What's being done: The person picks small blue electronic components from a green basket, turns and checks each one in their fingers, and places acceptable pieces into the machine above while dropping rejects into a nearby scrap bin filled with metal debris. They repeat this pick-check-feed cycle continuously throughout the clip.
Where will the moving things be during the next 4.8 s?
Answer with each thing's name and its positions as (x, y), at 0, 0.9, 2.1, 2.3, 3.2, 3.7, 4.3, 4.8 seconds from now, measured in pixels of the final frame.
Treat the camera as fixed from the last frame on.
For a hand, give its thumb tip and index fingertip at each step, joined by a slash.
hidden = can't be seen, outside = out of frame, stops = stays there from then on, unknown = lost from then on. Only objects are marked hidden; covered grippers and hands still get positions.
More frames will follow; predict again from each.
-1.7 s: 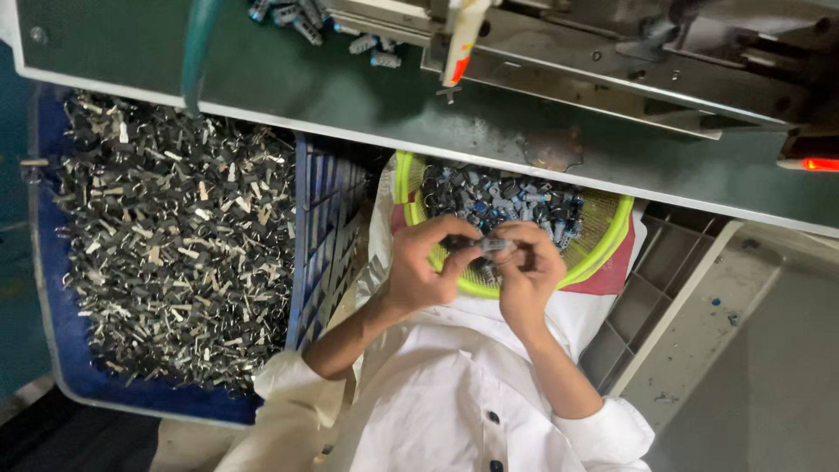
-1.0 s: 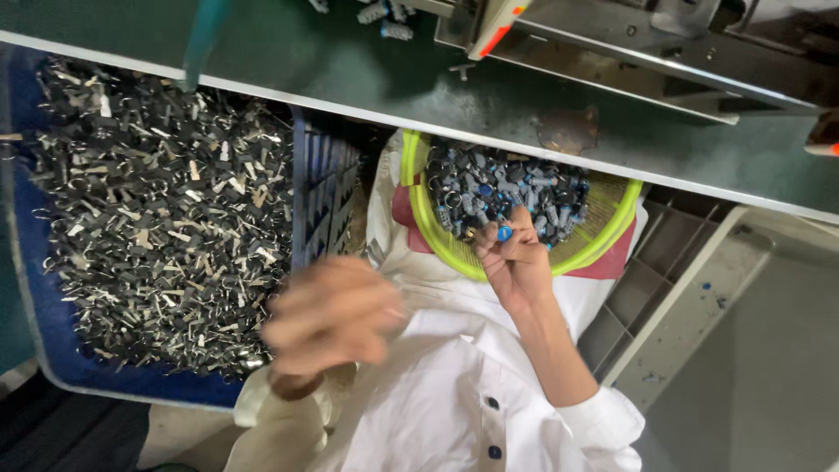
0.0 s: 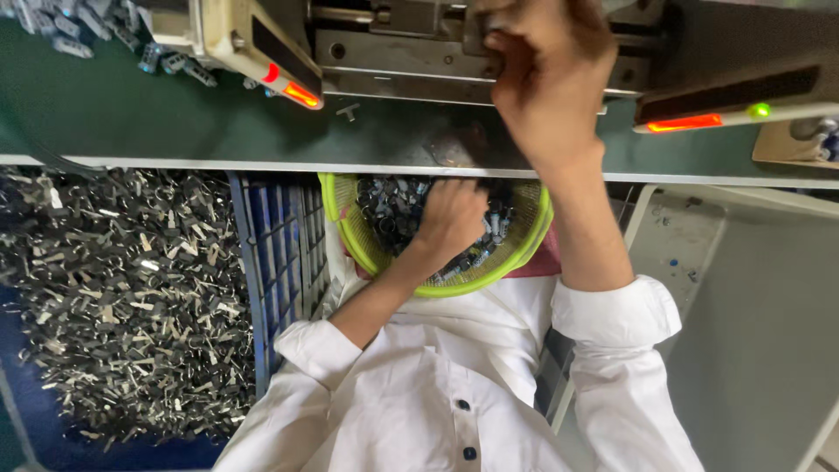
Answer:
small blue-grey capacitor: hidden hidden hidden hidden (457, 238) (473, 243) (475, 249) (528, 214)
black metal clip: hidden hidden hidden hidden (425, 239) hidden hidden (389, 256)
left hand: (481, 208)/(480, 204) (461, 255)/(459, 243) (428, 192)/(420, 190) (427, 192)/(427, 189) (417, 233)/(421, 230) (439, 260)/(421, 243) (430, 268)/(444, 253) (397, 259)/(393, 250)
right hand: (517, 24)/(511, 21) (488, 253)/(478, 234) unknown

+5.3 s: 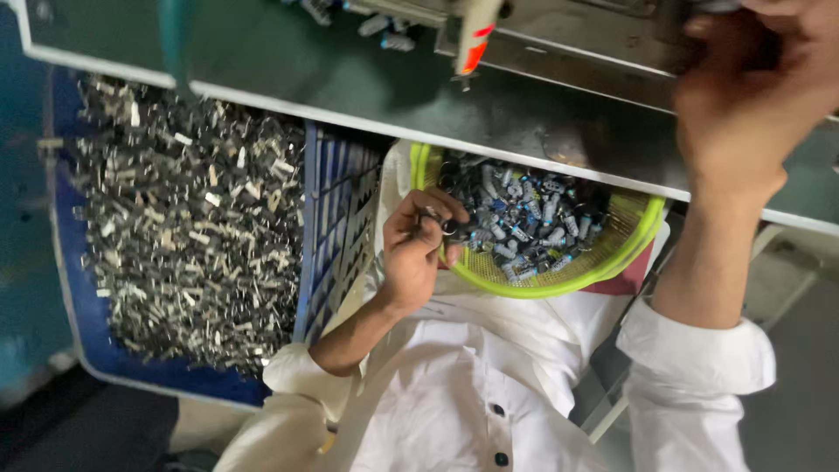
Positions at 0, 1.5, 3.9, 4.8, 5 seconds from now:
left hand: (433, 219)/(442, 219) (433, 208)/(440, 235) (485, 194)/(496, 186) (205, 220)/(222, 184) (405, 255)/(394, 222)
right hand: (747, 30)/(738, 7) (755, 66)/(817, 59) (685, 111)/(684, 94) (499, 198)/(501, 189) (502, 238)/(495, 226)

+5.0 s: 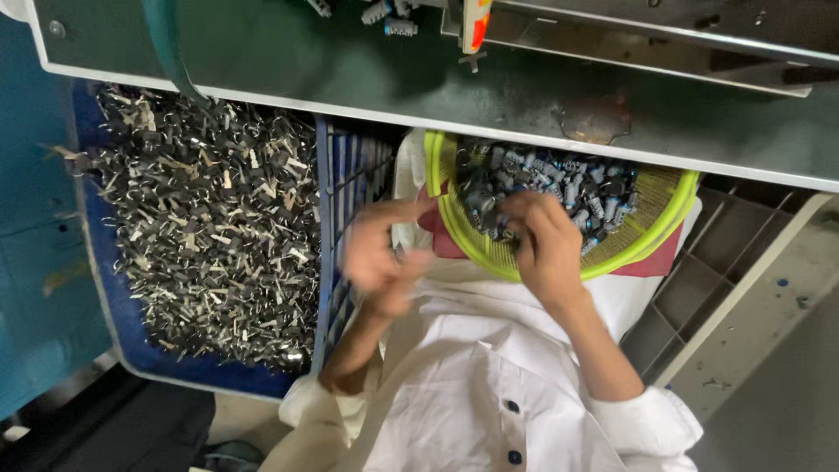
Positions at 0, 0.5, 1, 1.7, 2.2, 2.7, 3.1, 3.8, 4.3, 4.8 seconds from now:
small blue-grey capacitor: hidden (538, 240) (578, 224) hidden hidden hidden hidden hidden hidden hidden
small blue-grey capacitor: hidden hidden hidden hidden (513, 249) (545, 249) (552, 238) (607, 125) outside hidden
black metal clip: hidden hidden hidden hidden (496, 241) (531, 244) (518, 302) hidden hidden hidden
left hand: (421, 245)/(408, 212) (516, 249)/(515, 234) (310, 235)/(336, 210) (483, 215)/(481, 201) (489, 227)/(491, 223) (509, 258)/(537, 245) (509, 287)/(516, 276) (471, 243)/(478, 247) (508, 260)/(503, 235) (525, 253)/(523, 240)
right hand: (521, 223)/(513, 211) (546, 239)/(568, 238) (571, 229)/(587, 216) (751, 40)/(752, 41) (510, 259)/(518, 232) (552, 246)/(562, 237) (556, 230)/(566, 225) outside (551, 239)/(571, 220) (543, 248)/(570, 240)

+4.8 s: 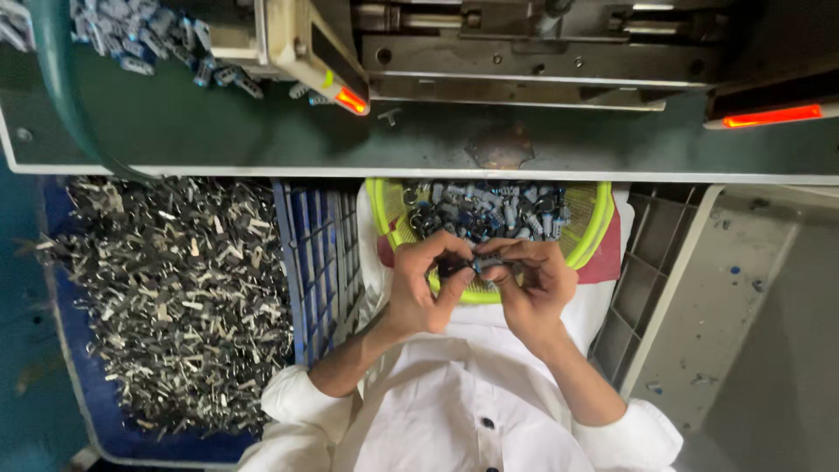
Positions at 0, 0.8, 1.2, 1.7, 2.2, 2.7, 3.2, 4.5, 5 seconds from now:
small blue-grey capacitor: (488, 264) (506, 122) (519, 14) (514, 17) hidden hidden hidden hidden hidden
small blue-grey capacitor: hidden hidden hidden (484, 264) (496, 257) (535, 230) (568, 10) hidden hidden
small blue-grey capacitor: hidden hidden hidden hidden hidden hidden (485, 286) (498, 253) hidden
black metal clip: hidden hidden hidden (459, 264) (464, 256) (449, 281) hidden hidden hidden
left hand: (469, 273)/(466, 261) (469, 256)/(468, 233) (506, 230)/(517, 217) (480, 273)/(489, 251) (478, 270)/(482, 254) (478, 281)/(477, 267) (480, 281)/(486, 288) (257, 364)/(321, 318) (463, 262)/(462, 251)
right hand: (491, 267)/(510, 256) (576, 33)/(593, 60) (569, 24)/(551, 17) (495, 260)/(505, 245) (498, 259)/(507, 249) (527, 228)/(556, 222) (600, 32)/(590, 21) (492, 260)/(505, 245) unknown

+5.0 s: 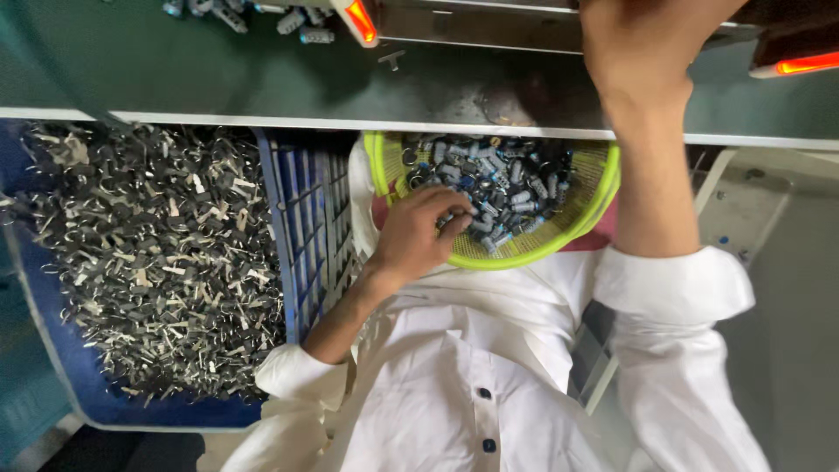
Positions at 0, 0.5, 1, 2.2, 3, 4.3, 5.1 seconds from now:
small blue-grey capacitor: hidden hidden (501, 225) outside hidden hidden hidden
small blue-grey capacitor: hidden hidden hidden hidden (489, 218) outside outside
left hand: (463, 226)/(462, 214) (509, 219)/(509, 218) (490, 231)/(485, 221) (441, 221)/(457, 233) (486, 224)/(479, 204) (464, 225)/(462, 219) (488, 218)/(500, 201)

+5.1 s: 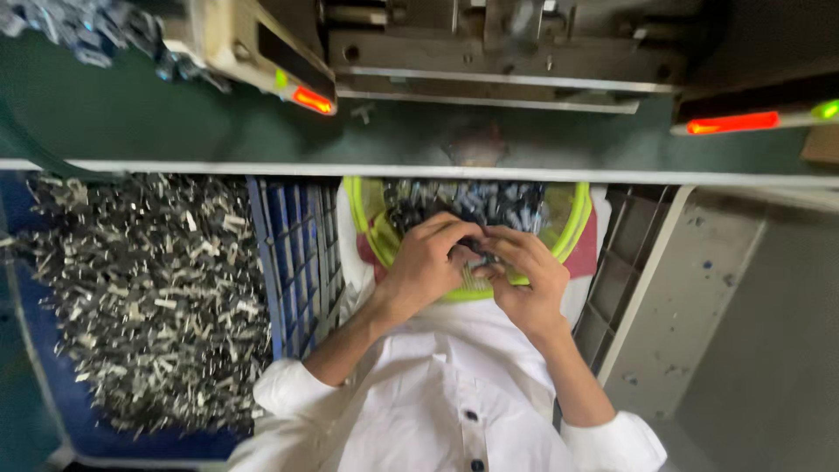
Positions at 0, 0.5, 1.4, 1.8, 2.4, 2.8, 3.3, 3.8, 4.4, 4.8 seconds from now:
small blue-grey capacitor: (480, 248) (487, 259) (533, 4) (537, 15) hidden hidden hidden hidden hidden hidden
small blue-grey capacitor: hidden hidden hidden (476, 235) (486, 238) (590, 145) (561, 4) (541, 14) hidden hidden
small blue-grey capacitor: hidden hidden hidden hidden hidden hidden hidden hidden (509, 235) (497, 260)
left hand: (467, 249)/(477, 234) (468, 265)/(464, 255) (393, 256)/(416, 266) (426, 265)/(418, 237) (441, 258)/(449, 247) (282, 243)/(312, 211) (478, 216)/(464, 212) (492, 216)/(480, 213) (487, 241)/(494, 227) (461, 263)/(481, 254)
right hand: (487, 261)/(495, 243) (493, 261)/(514, 255) outside (458, 242)/(458, 217) (475, 240)/(499, 232) (564, 145)/(609, 153) outside (574, 237)/(580, 233) (522, 239)/(525, 223) (500, 260)/(515, 254)

